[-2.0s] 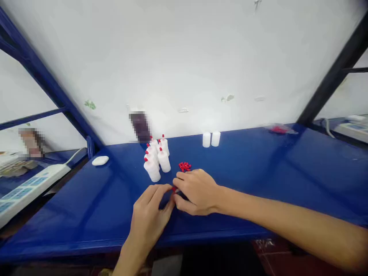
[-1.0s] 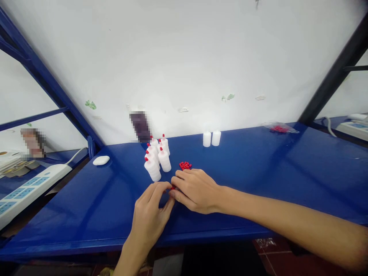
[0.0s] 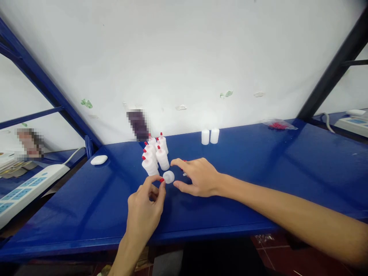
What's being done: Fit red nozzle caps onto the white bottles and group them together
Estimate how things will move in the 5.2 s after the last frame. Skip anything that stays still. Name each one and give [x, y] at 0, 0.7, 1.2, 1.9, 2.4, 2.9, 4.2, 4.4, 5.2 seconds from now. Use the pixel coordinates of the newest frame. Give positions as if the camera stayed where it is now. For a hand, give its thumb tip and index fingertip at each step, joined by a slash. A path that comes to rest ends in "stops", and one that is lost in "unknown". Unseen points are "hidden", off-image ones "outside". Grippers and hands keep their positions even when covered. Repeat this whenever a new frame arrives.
white plastic nozzle top: hidden hidden hidden [187, 172] [182, 184] hidden [165, 170] [165, 170] [181, 183]
small red nozzle cap: [162, 180] [164, 170] [164, 170] [164, 170] [164, 170] [164, 170] hidden hidden hidden
small red nozzle cap: hidden hidden hidden hidden [172, 186] hidden [161, 167] [165, 167] [165, 166]
left hand: [165, 184]/[164, 182] [174, 191]/[176, 184] [178, 195]/[181, 190] [176, 193]/[177, 187] [172, 192]/[171, 197] [176, 198]/[177, 201] [163, 171]/[162, 168] [164, 172]/[164, 166] [177, 190]/[186, 188]
right hand: [174, 184]/[172, 167] [184, 169]/[181, 166] [185, 171]/[182, 169] [180, 178]/[179, 178] [173, 191]/[175, 192] [175, 206]/[172, 193] [191, 159]/[187, 163] [189, 162]/[184, 166] [184, 172]/[185, 172]

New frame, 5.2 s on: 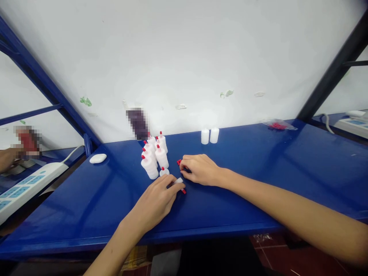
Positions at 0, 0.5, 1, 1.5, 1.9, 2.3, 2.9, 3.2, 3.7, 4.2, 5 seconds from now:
white plastic nozzle top: [179, 182] [163, 166] [164, 170] stops
white plastic nozzle top: hidden hidden hidden hidden [186, 171] [189, 177] [181, 180] [179, 190] [183, 189] [183, 193] [183, 192]
small red nozzle cap: [184, 191] [184, 191] [184, 191] [184, 191] [184, 191] [176, 191] [165, 191] [164, 190] [164, 187] [164, 185] [175, 194]
left hand: [175, 189]/[184, 187] [164, 165]/[165, 160] [162, 163]/[160, 157] [169, 189]/[169, 182] [178, 197]/[180, 193] [178, 202]/[180, 206] [169, 193]/[168, 194] [164, 190]/[165, 192] [165, 193]/[170, 194] [166, 189]/[170, 182] [173, 194]/[178, 193]
right hand: [183, 172]/[184, 172] [183, 172]/[183, 173] [183, 173]/[183, 174] [170, 179]/[171, 183] [175, 175]/[176, 179] [175, 191]/[178, 184] [178, 187]/[165, 179] [173, 194]/[180, 196] [179, 195]/[190, 194] [178, 198]/[185, 200] [175, 198]/[187, 197]

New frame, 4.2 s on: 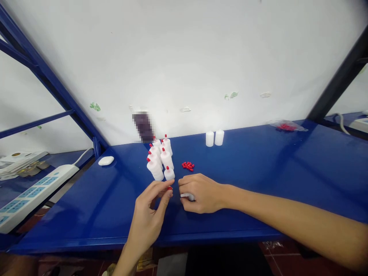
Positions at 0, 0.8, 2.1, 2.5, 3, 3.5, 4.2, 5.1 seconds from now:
white bottle-like stack of nozzles: [219, 138] [219, 138] [219, 138] [219, 138] [219, 138] [219, 136] [217, 136] [229, 141]
white plastic nozzle top: [188, 196] [188, 196] [168, 167] [169, 169] stops
small red nozzle cap: [170, 189] [181, 197] [162, 165] [166, 164] stops
small red nozzle cap: hidden hidden hidden hidden hidden hidden [196, 188] [176, 199]
left hand: [172, 192]/[176, 186] [179, 197]/[183, 196] [163, 169]/[162, 168] [165, 168]/[163, 160] [186, 193]/[190, 184] [187, 175]/[190, 166] [193, 191]/[196, 190] [180, 199]/[178, 201]
right hand: [183, 201]/[190, 204] [180, 202]/[192, 200] [186, 167]/[184, 167] [194, 158]/[196, 157] [223, 119]/[219, 116] [221, 123]/[217, 121] [217, 124]/[212, 122] [228, 134]/[226, 135]

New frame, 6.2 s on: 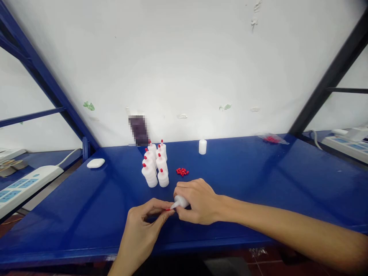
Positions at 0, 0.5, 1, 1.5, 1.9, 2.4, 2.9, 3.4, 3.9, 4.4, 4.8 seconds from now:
white bottle-like stack of nozzles: [182, 201] [185, 207] [193, 185] [195, 174] [194, 169] [190, 176] [191, 199] [190, 199] [192, 199] [193, 198] [194, 191]
small red nozzle cap: [168, 209] [176, 214] [151, 162] [161, 166] [161, 168] [161, 168] [161, 168] [161, 168] [161, 168] [161, 168] hidden
small red nozzle cap: hidden hidden hidden hidden hidden hidden [176, 190] [182, 199] [173, 186] [164, 174] [156, 164]
left hand: [172, 211]/[174, 211] [173, 218]/[183, 213] [155, 165]/[154, 164] [159, 165]/[162, 157] [163, 193]/[168, 194] [173, 198]/[174, 202] [174, 197]/[176, 192] [175, 201]/[183, 193] [180, 207]/[190, 202] [186, 205]/[193, 201] [158, 166]/[161, 165]
right hand: [177, 211]/[180, 205] [173, 220]/[190, 213] [180, 187]/[189, 192] [188, 172]/[193, 176] [192, 172]/[189, 168] [190, 179]/[187, 177] [174, 192]/[176, 195] [178, 204]/[182, 204] [180, 205]/[190, 208] [179, 203]/[195, 206] [185, 180]/[195, 195]

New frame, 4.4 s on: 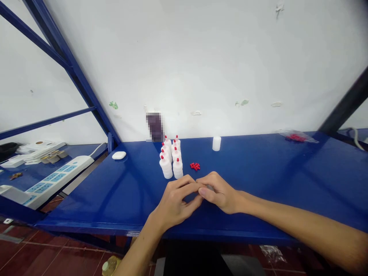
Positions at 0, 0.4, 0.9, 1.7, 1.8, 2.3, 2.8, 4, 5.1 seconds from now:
white bottle-like stack of nozzles: [208, 188] [209, 182] [212, 166] [205, 167] [206, 168] [207, 179] [208, 180] [207, 181] [243, 157]
small red nozzle cap: [181, 164] [174, 155] [177, 155] stops
small red nozzle cap: hidden hidden hidden hidden hidden hidden [145, 219] [121, 230] hidden
left hand: [201, 194]/[208, 191] [176, 157]/[178, 156] [176, 157]/[176, 155] [190, 198]/[191, 201] [190, 198]/[191, 200] [179, 189]/[181, 183] [147, 189]/[144, 180] [118, 227]/[122, 227] unknown
right hand: [196, 191]/[210, 196] [201, 171]/[210, 186] [205, 165]/[207, 170] [201, 168]/[201, 167] [202, 168]/[201, 169] [198, 179]/[197, 178] [202, 181]/[197, 184] [196, 185]/[196, 184] [238, 156]/[236, 156]

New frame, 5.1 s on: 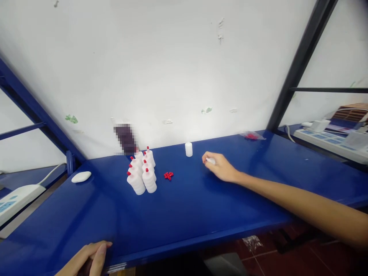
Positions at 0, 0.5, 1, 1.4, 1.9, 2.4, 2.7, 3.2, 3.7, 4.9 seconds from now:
clear plastic bag of red caps: [252, 136] [249, 136] [226, 156] [221, 188] [221, 188] [218, 178] [226, 144] stops
white bottle-like stack of nozzles: [211, 161] [228, 161] [246, 161] [248, 201] [246, 203] [242, 188] [232, 176] [219, 160] [170, 216] [178, 188]
white plastic nozzle top: hidden hidden hidden hidden hidden hidden hidden hidden [166, 217] [145, 210]
small red nozzle cap: hidden hidden hidden hidden [216, 196] [209, 190] [182, 208] [162, 213] [159, 222] [136, 212]
right hand: [207, 160]/[205, 160] [250, 135]/[255, 130] [241, 159]/[239, 156] [241, 195]/[232, 190] [238, 196]/[229, 190] [238, 183]/[234, 179] [234, 148]/[235, 147] [210, 163]/[219, 162] [161, 235]/[169, 221] [171, 189]/[170, 184]

